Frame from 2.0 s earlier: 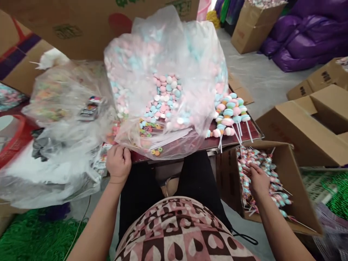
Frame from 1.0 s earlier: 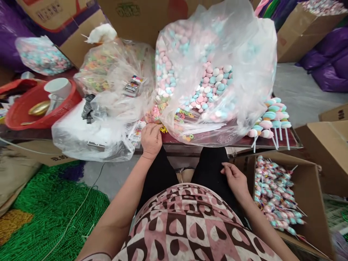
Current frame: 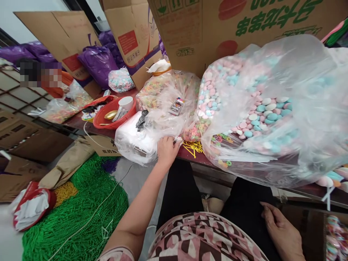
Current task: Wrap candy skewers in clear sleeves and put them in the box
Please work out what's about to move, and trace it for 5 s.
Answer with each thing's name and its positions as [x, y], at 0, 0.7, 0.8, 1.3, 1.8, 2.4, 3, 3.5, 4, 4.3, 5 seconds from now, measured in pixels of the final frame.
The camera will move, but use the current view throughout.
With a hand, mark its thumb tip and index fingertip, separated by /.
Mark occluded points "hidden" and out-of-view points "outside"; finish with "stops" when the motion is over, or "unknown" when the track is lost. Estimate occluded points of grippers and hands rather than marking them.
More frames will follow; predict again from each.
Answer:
clear printed candy sleeve: [176, 142] [176, 144] [176, 144] [223, 170] [252, 183] [257, 187] [259, 180] [254, 168] [238, 163] [238, 168] [234, 177]
pastel candy skewer: outside outside outside outside outside outside outside outside [300, 183] [286, 189] [291, 200]
left hand: [180, 140]/[176, 142] [174, 140]/[171, 141] [172, 139]/[171, 141] [216, 172]/[213, 173] [243, 185]/[233, 190] [251, 179]/[241, 185] [248, 166]/[239, 176] [243, 162]/[236, 172] [226, 156]/[225, 166] [224, 157]/[222, 168] [223, 164]/[222, 175]
right hand: [264, 207]/[260, 203] [265, 207]/[261, 203] [264, 207]/[261, 203] [247, 180]/[235, 172] [265, 183]/[262, 190] [280, 187]/[275, 208] outside outside outside/[341, 221] outside/[331, 222] outside/[342, 231]

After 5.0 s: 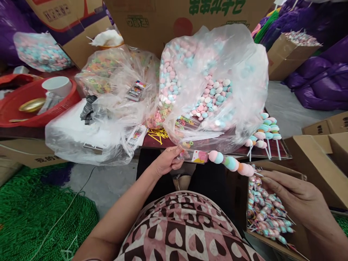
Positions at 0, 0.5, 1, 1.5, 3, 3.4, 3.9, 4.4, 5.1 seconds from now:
clear printed candy sleeve: [193, 156] [194, 158] [195, 156] [193, 159] [181, 146] [184, 141] [182, 143] [180, 148] [185, 139]
pastel candy skewer: [231, 163] [228, 166] [219, 165] [210, 165] [187, 151] [187, 146] [185, 147] [183, 150] [186, 142]
left hand: [183, 147]/[184, 157] [185, 147]/[185, 158] [186, 148]/[180, 158] [183, 143]/[191, 144] [191, 143]/[195, 150] [199, 149]/[202, 153] [193, 147]/[195, 149] [172, 134]/[179, 134] [196, 153]/[196, 149]
right hand: [260, 179]/[255, 174] [261, 179]/[254, 175] [255, 180]/[250, 178] [240, 180]/[236, 179] [207, 175]/[203, 175] [204, 171]/[198, 175] [201, 171]/[197, 175] [199, 171]/[196, 172] [198, 167]/[194, 167]

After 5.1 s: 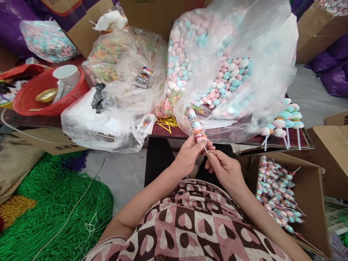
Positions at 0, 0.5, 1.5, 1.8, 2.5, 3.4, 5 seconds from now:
clear printed candy sleeve: [196, 125] [203, 127] [207, 131] [210, 131] [217, 135] [216, 136] [207, 136]
pastel candy skewer: [197, 128] [203, 130] [206, 135] [209, 134] [216, 139] [214, 139] [206, 138]
left hand: [208, 139]/[207, 136] [210, 144]/[209, 147] [209, 147]/[206, 148] [209, 147]/[208, 149] [210, 148]/[212, 153] [210, 151]/[211, 154] [204, 148]/[208, 140]
right hand: [210, 154]/[204, 154] [211, 144]/[206, 142] [207, 146]/[209, 146] [210, 145]/[212, 147] [214, 148]/[216, 150] [214, 149]/[216, 152] [207, 148]/[206, 145]

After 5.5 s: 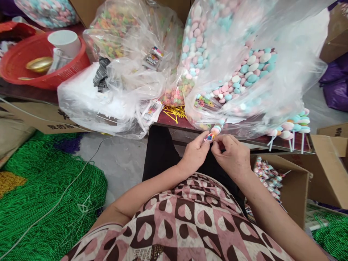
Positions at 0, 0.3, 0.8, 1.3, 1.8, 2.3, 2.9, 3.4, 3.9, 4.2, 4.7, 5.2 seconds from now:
clear printed candy sleeve: [215, 131] [215, 129] [208, 113] [210, 110] [200, 116] [210, 108] [206, 108] [196, 110] [198, 109] [198, 110] [199, 109] [194, 114]
pastel candy skewer: [214, 132] [215, 130] [208, 116] [211, 112] [200, 117] [211, 110] [206, 111] [197, 112] [199, 110] [201, 112] [202, 111] [195, 115]
right hand: [217, 142]/[215, 143] [212, 146]/[209, 148] [198, 150]/[195, 148] [202, 150]/[200, 151] [209, 146]/[204, 146] [210, 146]/[207, 148] [208, 149]/[205, 147] [207, 148]/[204, 147] [210, 147]/[208, 144] [209, 146]/[204, 145] [208, 146]/[203, 144] [207, 143]/[202, 146]

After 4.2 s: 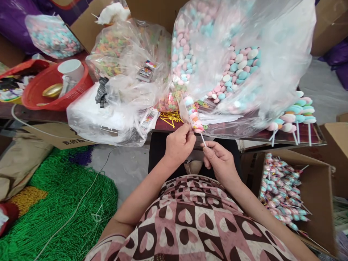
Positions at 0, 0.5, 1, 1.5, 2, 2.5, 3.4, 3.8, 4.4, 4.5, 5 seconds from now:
clear printed candy sleeve: [190, 113] [190, 112] [187, 118] [189, 118] [188, 118] [178, 125] [189, 132] [187, 132] [183, 132] stops
pastel candy skewer: [193, 115] [194, 114] [188, 119] [190, 118] [188, 119] [178, 126] [190, 133] [188, 133] [184, 133] stops
left hand: [190, 132]/[192, 134] [192, 131]/[194, 129] [194, 141]/[194, 146] [193, 138]/[192, 139] [194, 131]/[200, 126] [182, 126]/[190, 124] [197, 134]/[199, 132] [195, 133]/[198, 133] [192, 132]/[194, 132] stops
right hand: [204, 147]/[201, 146] [203, 147]/[200, 146] [202, 145]/[199, 147] [204, 143]/[201, 144] [204, 146]/[198, 147] [205, 144]/[201, 140] [205, 147]/[199, 145] [204, 145]/[200, 142] [209, 143]/[204, 141] [204, 145]/[199, 145] [197, 150]/[196, 148]

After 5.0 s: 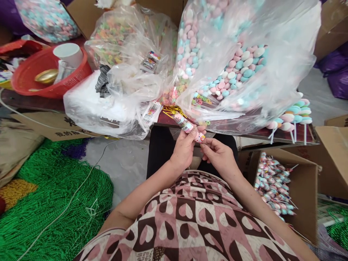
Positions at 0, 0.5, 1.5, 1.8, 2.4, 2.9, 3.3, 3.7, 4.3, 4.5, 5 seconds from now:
clear printed candy sleeve: [188, 127] [190, 128] [189, 129] [188, 128] [190, 132] [192, 132] [181, 121] [194, 115] [197, 112] [188, 112] [196, 114]
pastel candy skewer: [189, 128] [190, 129] [189, 129] [188, 129] [190, 132] [192, 132] [181, 121] [194, 116] [199, 115] [189, 115] [197, 117]
left hand: [198, 127]/[198, 126] [199, 128]/[198, 126] [198, 128]/[197, 127] [197, 127]/[196, 126] [201, 129]/[197, 127] [203, 132]/[200, 128] [191, 118]/[192, 118] [205, 129]/[207, 131] [200, 124]/[205, 126] [206, 120]/[208, 115] [212, 130]/[212, 129]
right hand: [200, 144]/[199, 143] [198, 145]/[198, 145] [200, 144]/[200, 147] [201, 144]/[199, 145] [209, 139]/[206, 143] [211, 138]/[210, 144] [213, 146]/[211, 141] [210, 145]/[204, 147] [210, 141]/[204, 145] [207, 144]/[202, 148] [204, 145]/[198, 150]

